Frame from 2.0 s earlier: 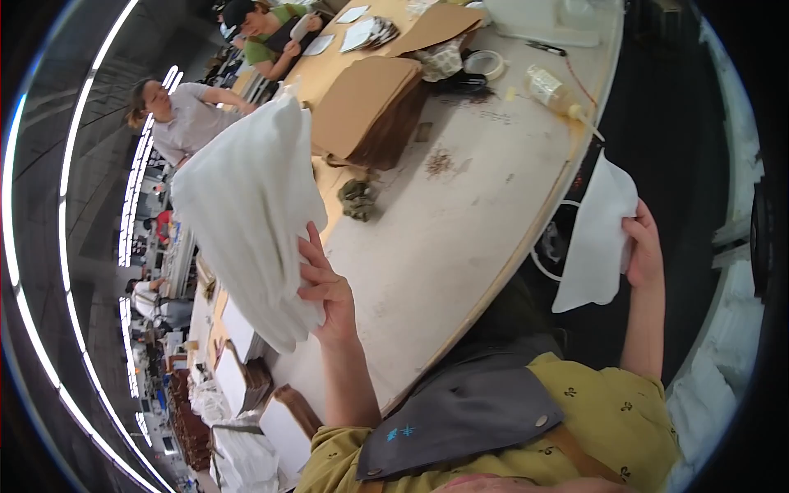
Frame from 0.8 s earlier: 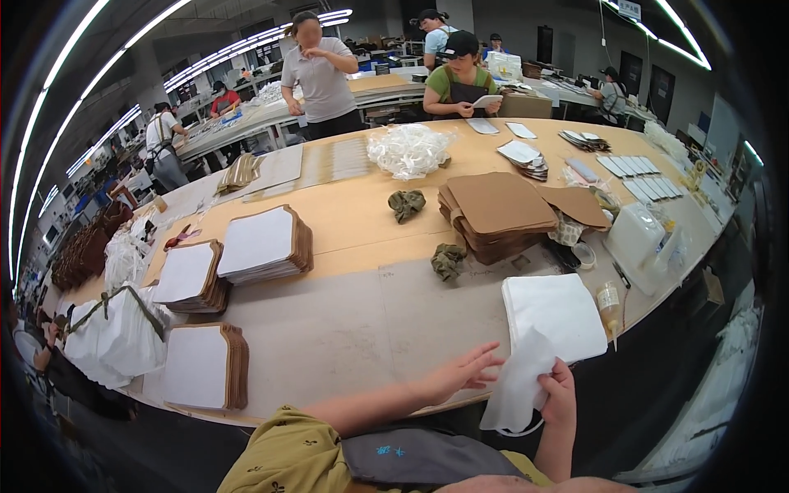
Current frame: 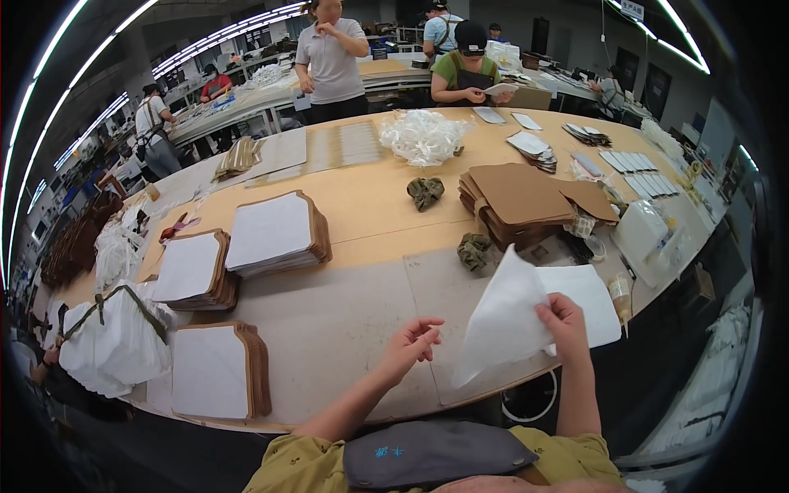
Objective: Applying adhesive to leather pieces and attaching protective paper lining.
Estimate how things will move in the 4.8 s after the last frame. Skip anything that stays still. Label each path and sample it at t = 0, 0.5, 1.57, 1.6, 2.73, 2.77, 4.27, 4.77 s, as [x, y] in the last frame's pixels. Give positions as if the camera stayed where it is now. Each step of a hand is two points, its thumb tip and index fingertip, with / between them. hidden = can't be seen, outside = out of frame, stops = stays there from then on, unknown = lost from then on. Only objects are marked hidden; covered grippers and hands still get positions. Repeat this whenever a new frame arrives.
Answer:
single white lining sheet: [505, 318] [564, 301] stops
brown leather piece: [517, 192] [517, 192] [517, 192] [517, 192] [525, 193] [525, 193] [441, 330] [422, 331]
left hand: [436, 331]/[441, 324] [428, 340]/[426, 328] [421, 339]/[420, 333] [421, 338]/[420, 333] [435, 342]/[438, 338] [436, 342]/[440, 337] [393, 328]/[396, 327] [378, 336]/[387, 329]
right hand: [539, 309]/[537, 308] [597, 301]/[604, 293] [538, 381]/[482, 375] [550, 395]/[481, 387] [516, 224]/[517, 222] [518, 225]/[520, 222] [415, 389]/[413, 379] [482, 319]/[485, 306]

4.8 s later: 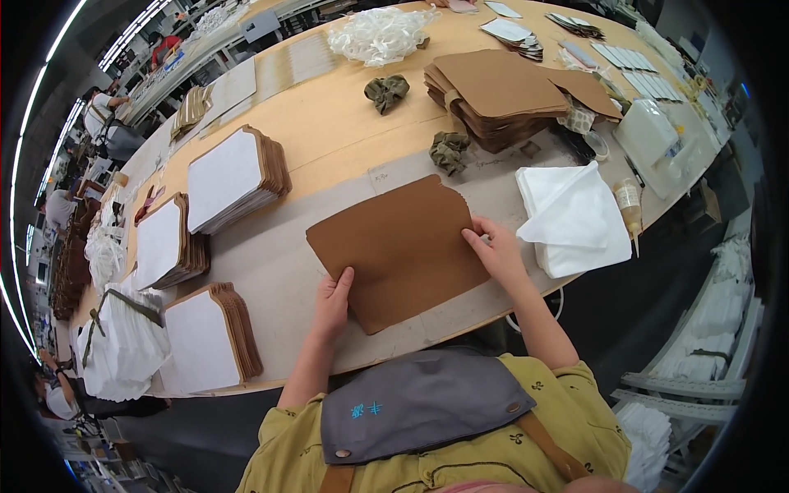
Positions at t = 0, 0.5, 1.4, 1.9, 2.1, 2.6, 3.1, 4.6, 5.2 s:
single white lining sheet: [568, 212] [568, 212] [571, 207] [609, 168] [576, 205] stops
glue squeeze bottle: [629, 206] [629, 206] [629, 206] [629, 206] [629, 206] [625, 204] [638, 205] [487, 202] [494, 208]
left hand: [349, 269]/[360, 258] [348, 265]/[351, 273] [341, 264]/[339, 274] [339, 268]/[338, 270] [341, 266]/[341, 268] [337, 267]/[327, 254] [344, 267]/[346, 269] [364, 288]/[359, 272] [360, 289]/[358, 272]
right hand: [467, 233]/[470, 216] [459, 238]/[462, 238] [579, 232]/[582, 223] [635, 182]/[638, 178] [589, 219]/[589, 216] [630, 208]/[638, 211] [637, 194]/[632, 205] [491, 223]/[499, 190] [502, 228]/[512, 197]

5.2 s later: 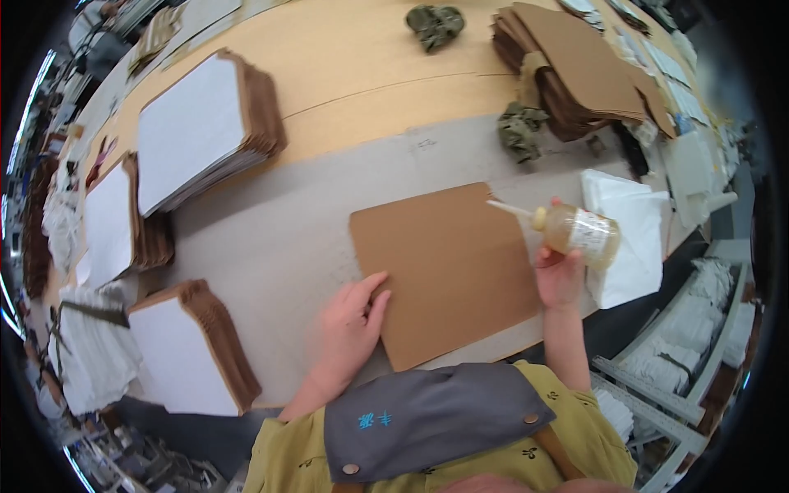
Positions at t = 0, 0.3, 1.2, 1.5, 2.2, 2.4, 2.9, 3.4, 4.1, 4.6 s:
glue squeeze bottle: [577, 232] [578, 224] [565, 232] [559, 230] [560, 230] [557, 230] [536, 233] [502, 234] [426, 257] [476, 267]
left hand: [384, 296]/[382, 274] [380, 298]/[372, 272] [360, 306]/[359, 285] [373, 313]/[373, 287] [375, 314]/[373, 289] unknown
right hand: [573, 252]/[576, 204] [581, 243]/[570, 195] [560, 256]/[561, 200] [552, 251]/[556, 203] [553, 249]/[560, 205] [549, 250]/[557, 206] [527, 254]/[537, 204] [491, 260]/[504, 199] [401, 304]/[420, 214] [452, 294]/[473, 226]

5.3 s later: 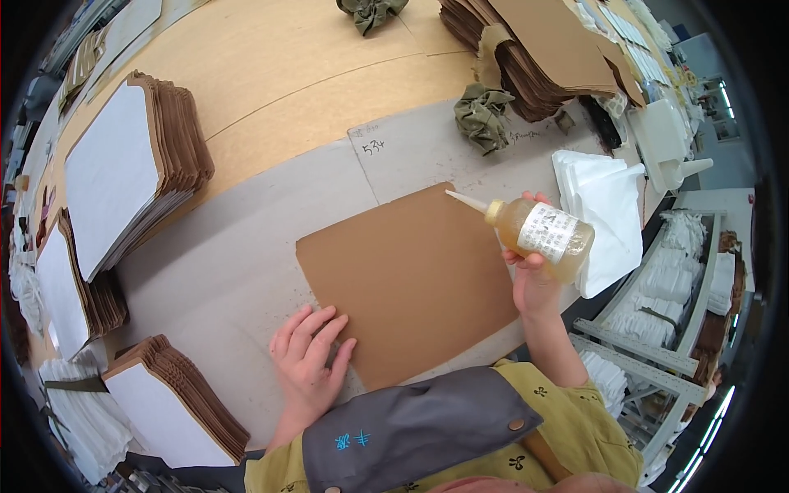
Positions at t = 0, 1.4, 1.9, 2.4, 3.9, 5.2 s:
glue squeeze bottle: [542, 233] [432, 241] [505, 254] [488, 210] [391, 219] [411, 270]
left hand: [347, 343]/[340, 322] [354, 342]/[349, 319] [331, 387]/[327, 382] [371, 394]/[349, 380] [368, 399]/[359, 388] [362, 398]/[356, 397]
right hand: [536, 258]/[537, 195] [437, 288]/[415, 195] [518, 295]/[485, 207] [527, 238]/[460, 176] [402, 263]/[370, 174] [434, 318]/[383, 229]

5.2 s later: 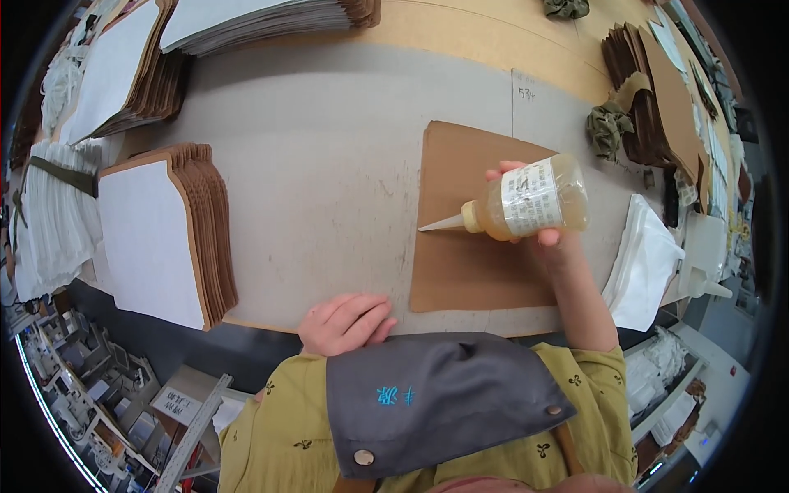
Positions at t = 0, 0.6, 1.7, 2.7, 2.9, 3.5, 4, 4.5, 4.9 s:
glue squeeze bottle: [528, 200] [509, 260] [646, 224] [634, 213] [634, 217] [636, 225] [637, 236] [634, 253] [632, 257]
left hand: [388, 313]/[387, 307] [376, 308]/[381, 304] [357, 303]/[364, 290] [360, 309]/[363, 293] [358, 308]/[363, 293] [355, 308]/[359, 291] [352, 307]/[358, 291] stops
right hand: [545, 242]/[504, 159] [530, 311]/[483, 221] [665, 251]/[634, 190] [629, 243]/[633, 179] [626, 247]/[635, 185] [625, 255]/[637, 192] [631, 267]/[636, 201] [625, 288]/[632, 219] [621, 293]/[632, 223]

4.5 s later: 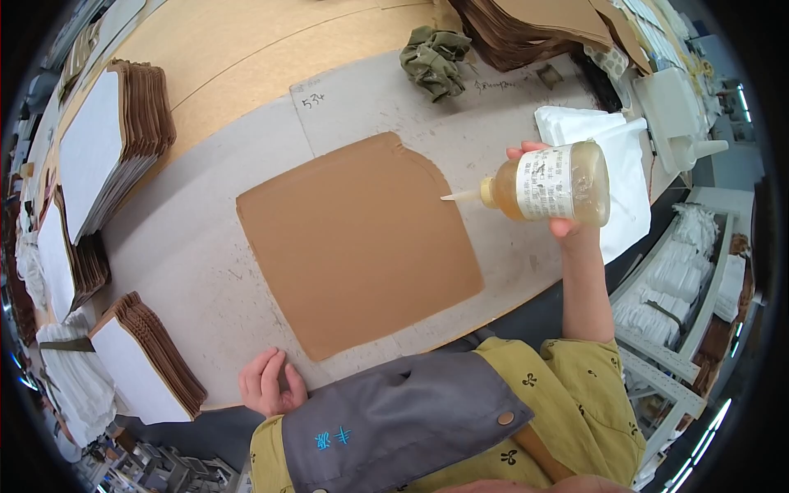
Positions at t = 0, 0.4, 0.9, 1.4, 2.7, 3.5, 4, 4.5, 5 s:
glue squeeze bottle: [549, 184] [548, 190] [557, 218] [564, 250] [555, 324] [491, 348] [426, 381] [426, 394] [565, 325]
left hand: [284, 365]/[279, 353] [283, 363]/[278, 353] [282, 361]/[276, 350] [280, 361]/[274, 349] [279, 354]/[277, 346] [287, 355]/[285, 345] [302, 357]/[303, 353] [303, 359]/[309, 349] [299, 358]/[285, 348]
right hand: [550, 239]/[530, 141] [547, 246]/[533, 146] [557, 286]/[543, 176] [564, 328]/[551, 209] [546, 367]/[555, 277] [485, 402]/[484, 303] [409, 423]/[406, 337] [409, 426]/[403, 357] [539, 375]/[582, 268]

